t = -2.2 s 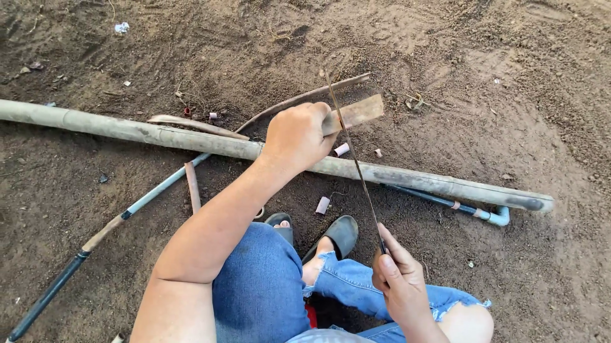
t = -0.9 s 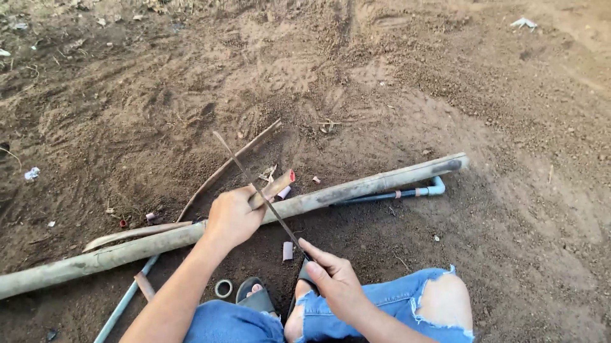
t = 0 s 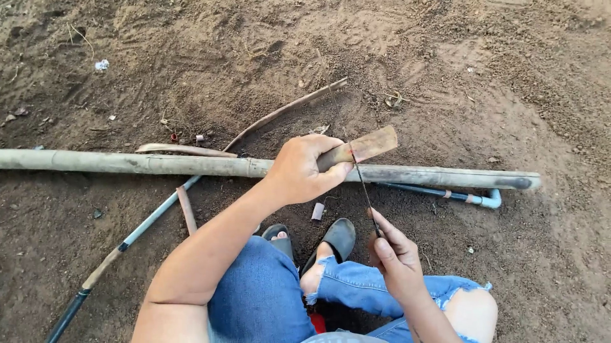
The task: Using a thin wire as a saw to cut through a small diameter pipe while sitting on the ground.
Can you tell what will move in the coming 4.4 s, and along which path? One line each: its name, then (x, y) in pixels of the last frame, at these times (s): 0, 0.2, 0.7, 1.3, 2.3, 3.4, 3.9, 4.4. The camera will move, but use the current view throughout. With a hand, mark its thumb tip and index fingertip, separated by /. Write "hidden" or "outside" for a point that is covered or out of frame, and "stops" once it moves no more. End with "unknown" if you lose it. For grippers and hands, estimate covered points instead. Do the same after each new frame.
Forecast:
short dirty brownish pipe piece: (357, 150) (358, 149) (332, 126) (328, 124) (333, 138) (327, 133) (335, 140) (332, 141)
thin hacksaw blade with black grip: (356, 162) (353, 150) (343, 166) (345, 171) (354, 166) (333, 155) stops
left hand: (343, 169)/(342, 155) (343, 169)/(342, 155) (323, 147)/(321, 140) (315, 144)/(319, 138) (320, 157)/(308, 145) (315, 154)/(307, 144) (321, 161)/(311, 151) (318, 161)/(308, 153)
right hand: (376, 242)/(371, 213) (378, 241)/(372, 213) (378, 250)/(371, 223) (387, 252)/(377, 226) (390, 251)/(381, 217) (379, 247)/(372, 212) stops

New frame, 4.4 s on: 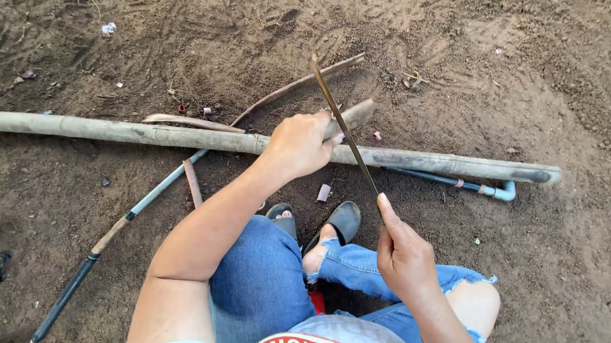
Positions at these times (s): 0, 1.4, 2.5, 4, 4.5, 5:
short dirty brownish pipe piece: (348, 119) (358, 129) (354, 128) (360, 129) (357, 119) (366, 135)
thin hacksaw blade with black grip: (347, 132) (349, 123) (355, 138) (358, 130) (358, 129) (357, 124)
left hand: (331, 140)/(322, 131) (341, 147)/(337, 137) (336, 147)/(325, 139) (343, 147)/(335, 140) (342, 139)/(331, 133) (348, 149)/(341, 144)
right hand: (386, 232)/(382, 198) (383, 215)/(378, 181) (382, 222)/(381, 187) (388, 221)/(385, 184) (385, 221)/(383, 186) (384, 215)/(382, 181)

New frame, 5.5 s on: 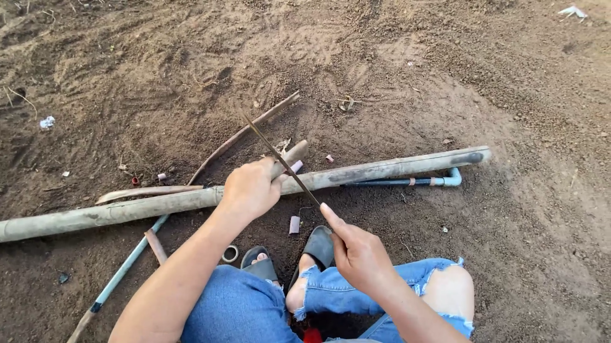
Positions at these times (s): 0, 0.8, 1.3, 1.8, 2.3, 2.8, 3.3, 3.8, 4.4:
short dirty brownish pipe piece: (288, 159) (303, 175) (287, 162) (307, 181) (297, 170) (283, 159) (288, 176) (277, 176) (294, 180)
thin hacksaw blade with black grip: (284, 164) (285, 159) (283, 164) (290, 164) (286, 167) (282, 166) (283, 176) (282, 185) (293, 186)
left hand: (280, 179)/(270, 176) (292, 191)/(280, 188) (280, 182)/(270, 176) (295, 197)/(289, 193) (284, 190)/(280, 185) (274, 179)/(264, 178) (278, 197)/(273, 187) (271, 195)/(261, 183) (285, 199)/(278, 192)
right hand: (336, 238)/(323, 207) (332, 233)/(320, 201) (333, 236)/(321, 202) (334, 234)/(322, 200) (330, 236)/(319, 204) (336, 239)/(323, 208) (325, 241)/(311, 209) (326, 250)/(313, 219) (328, 246)/(316, 210)

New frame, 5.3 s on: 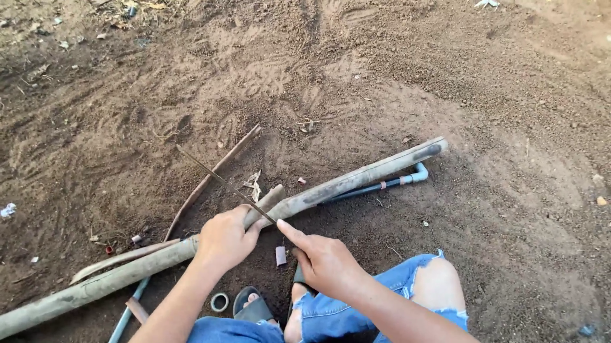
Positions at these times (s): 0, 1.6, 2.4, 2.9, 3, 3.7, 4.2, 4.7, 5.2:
short dirty brownish pipe piece: (264, 206) (264, 195) (271, 198) (254, 193) (267, 199) (271, 195) (243, 183) (248, 187) (265, 194)
thin hacksaw blade with black grip: (233, 191) hidden (261, 196) (251, 201) (243, 186) (250, 188) (246, 196) (245, 195) (250, 193)
left hand: (254, 223)/(245, 218) (251, 221)/(245, 216) (256, 218)/(257, 210) (250, 216)/(240, 214) (260, 215)/(247, 217) (260, 213)/(254, 213) (241, 204)/(232, 208) (241, 206)/(230, 205) (252, 213)/(243, 207)

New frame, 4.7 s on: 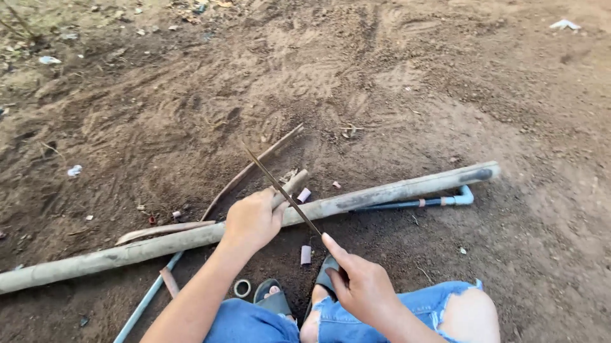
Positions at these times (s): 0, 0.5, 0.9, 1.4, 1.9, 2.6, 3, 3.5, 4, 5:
short dirty brownish pipe piece: (289, 188) (304, 197) (294, 196) (285, 177) (288, 178) (288, 174) (285, 180) (300, 187) (280, 181) (288, 184)
thin hacksaw blade with black grip: (286, 195) (292, 194) (285, 200) (317, 184) (315, 195) (315, 201) (325, 209) (328, 207) (318, 209) (315, 203)
left hand: (281, 206)/(270, 203) (289, 213)/(282, 206) (285, 216)/(274, 212) (276, 191)/(283, 200) (273, 188)/(293, 193) (277, 191)/(289, 194) (280, 201)/(280, 192) (288, 205)/(289, 197) (278, 204)/(275, 195) (284, 208)/(283, 201)
right hand: (332, 273)/(325, 237) (332, 273)/(325, 235) (333, 272)/(325, 235) (351, 279)/(357, 239) (354, 279)/(353, 243) (364, 283)/(357, 254) (373, 289)/(366, 260) (369, 281)/(361, 254) (369, 290)/(361, 261) (366, 285)/(359, 254)

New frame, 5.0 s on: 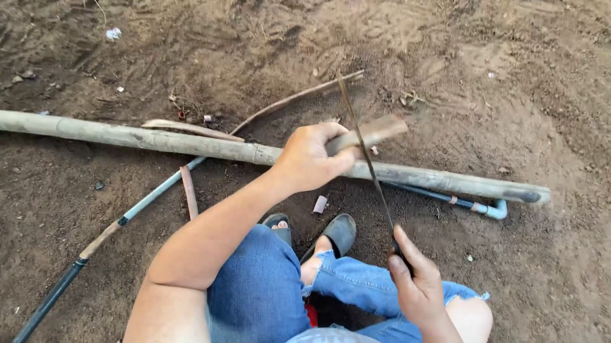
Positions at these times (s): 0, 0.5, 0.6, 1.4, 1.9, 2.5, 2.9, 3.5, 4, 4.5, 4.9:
short dirty brownish pipe piece: (366, 135) (366, 143) (372, 149) (371, 146) (355, 130) (354, 140) (356, 125) (359, 123) (357, 124) (356, 130) (358, 135)
thin hacksaw blade with black grip: (369, 164) (371, 171) (370, 165) (377, 178) (352, 156) (341, 158) (379, 154) (353, 159) (355, 157) (350, 162) (350, 163)
left hand: (353, 160)/(351, 152) (358, 167)/(355, 157) (359, 170)/(357, 161) (355, 164)/(353, 156) (342, 156)/(338, 154) (340, 163)/(344, 159) (343, 151)/(352, 146) (341, 133)/(351, 142) (347, 145)/(329, 145) (340, 150)/(322, 142) (336, 149)/(327, 145)
right hand: (391, 262)/(395, 231) (394, 257)/(396, 227) (393, 255)/(395, 225) (389, 253)/(394, 223) (385, 253)/(383, 223) (380, 255)/(375, 225) (390, 259)/(398, 228) (380, 261)/(382, 230) (381, 257)/(384, 227) stops

